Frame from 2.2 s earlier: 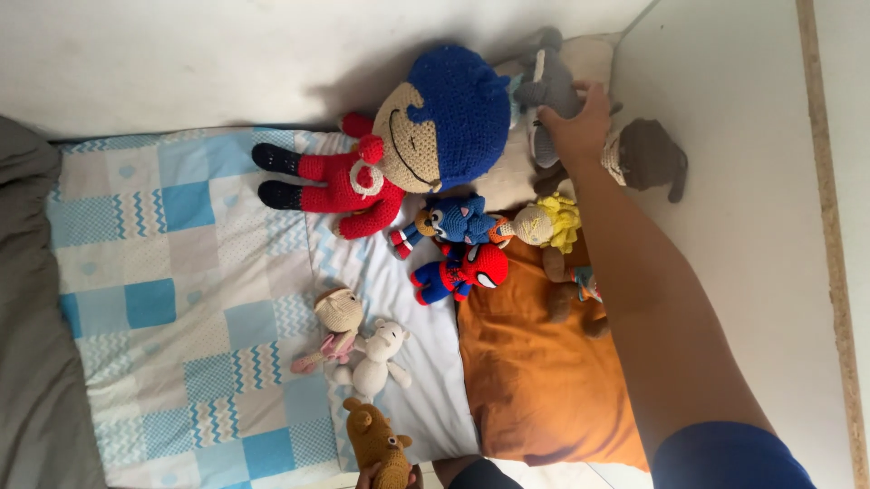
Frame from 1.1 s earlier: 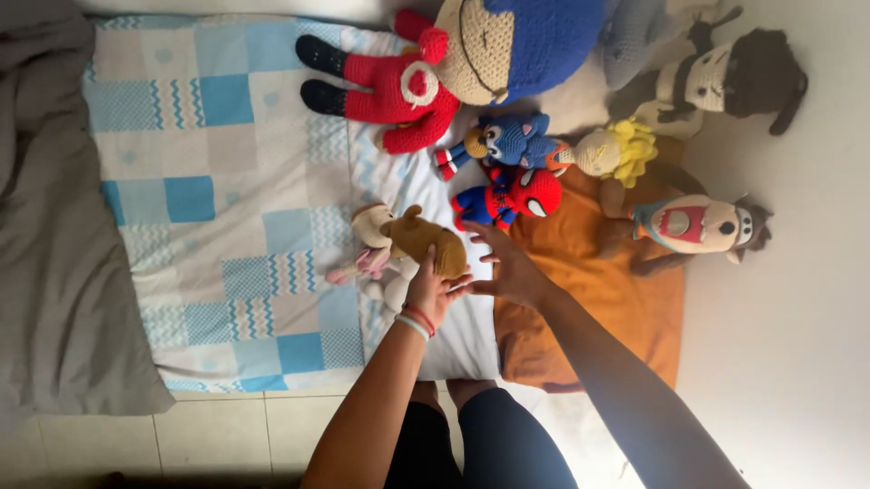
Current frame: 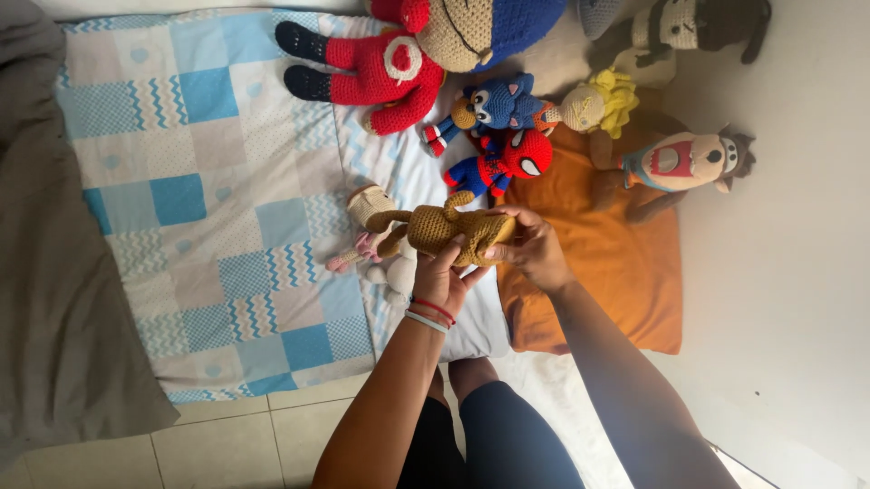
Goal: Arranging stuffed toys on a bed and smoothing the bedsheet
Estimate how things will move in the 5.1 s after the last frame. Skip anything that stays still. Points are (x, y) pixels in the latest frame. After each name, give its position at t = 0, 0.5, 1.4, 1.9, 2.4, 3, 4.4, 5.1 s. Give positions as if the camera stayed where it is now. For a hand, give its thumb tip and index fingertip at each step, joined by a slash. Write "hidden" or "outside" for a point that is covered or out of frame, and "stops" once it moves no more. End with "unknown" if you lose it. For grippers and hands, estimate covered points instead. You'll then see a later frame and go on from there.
brown crochet log figure: (455, 232) (447, 234) (450, 228) (443, 225) (438, 228) (437, 220) (481, 237) (534, 211)
left hand: (463, 231)/(444, 227) (458, 225)/(444, 225) (469, 217)/(454, 219) (474, 212)/(447, 219) (483, 214)/(429, 219) (476, 220)/(435, 208) (475, 250)/(456, 209) (426, 279)/(427, 273)
right hand: (482, 254)/(489, 208) (484, 244)/(485, 200) (499, 231)/(505, 201) (494, 229)/(493, 220) (494, 220)/(502, 215) (500, 228)/(513, 201) (503, 242)/(520, 201) (545, 212)/(571, 183)

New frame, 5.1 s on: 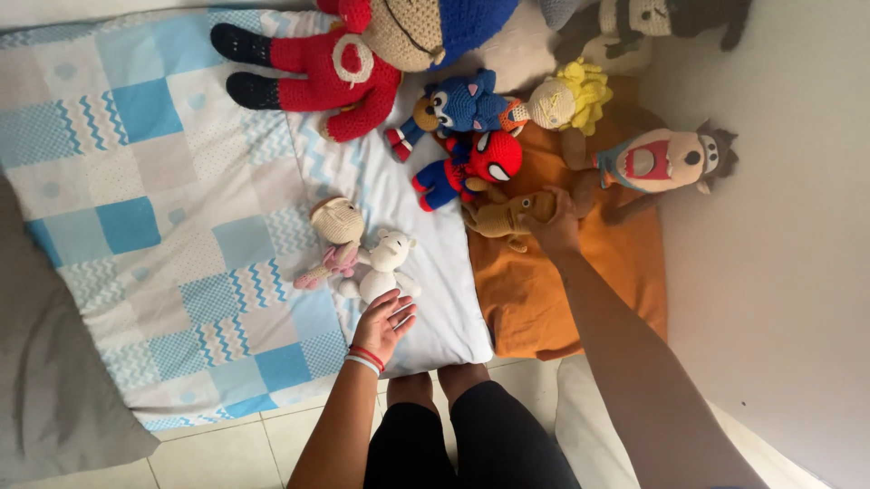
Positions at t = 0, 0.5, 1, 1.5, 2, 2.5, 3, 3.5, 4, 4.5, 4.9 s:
brown crochet log figure: (508, 216) (475, 240) (485, 224) (484, 222) (472, 208) stops
white crochet bear: (383, 269) (383, 269) (383, 269) (379, 265) (387, 263) (387, 258) (389, 250) (378, 125) (386, 111) (392, 123) (392, 123)
cream crochet doll in pink dress: (337, 240) (337, 240) (337, 240) (337, 240) (337, 240) (337, 240) (337, 240) (337, 240) (341, 233) (365, 243) (414, 270)
left hand: (395, 299)/(398, 290) (375, 297)/(373, 291) (380, 299)/(372, 288) (406, 307)/(390, 278) (409, 303)/(400, 271) (394, 318)/(399, 288) (400, 307)/(405, 284) (389, 221)/(386, 179) (362, 255)/(320, 231) (370, 240)/(362, 239) (409, 281)/(419, 257)
right hand: (518, 220)/(544, 188) (491, 237)/(503, 201) (494, 232)/(521, 190) (488, 233)/(521, 199) (441, 276)/(438, 263) (408, 269)/(432, 245) (396, 260)/(406, 226) (382, 138)/(401, 96) (392, 114)/(419, 83) (400, 237)/(402, 203) (425, 265)/(429, 210)

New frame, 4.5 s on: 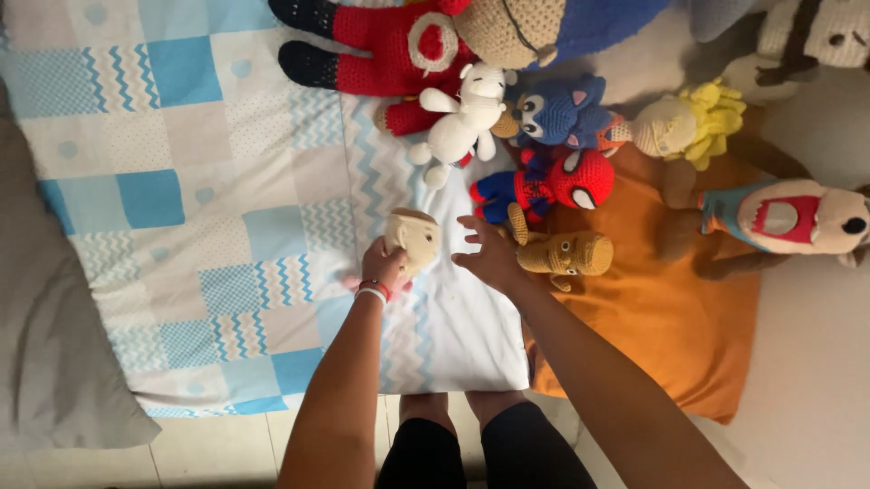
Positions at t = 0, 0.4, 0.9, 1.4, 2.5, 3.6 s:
cream crochet doll in pink dress: (405, 254) (473, 309) (618, 261) (758, 179) (755, 156) (723, 141)
yellow-haired crochet doll: (667, 126) (667, 126) (667, 126) (667, 126) (632, 113) (647, 127)
left hand: (412, 252)/(402, 248) (464, 321)/(476, 291) (550, 295)/(553, 249) (659, 219)/(662, 187) (624, 145)/(613, 94) (629, 177)/(618, 99)
right hand: (453, 260)/(459, 221) (492, 311)/(501, 242) (658, 265)/(716, 205) (828, 172)/outside (810, 124)/(848, 109) (789, 119)/(820, 125)

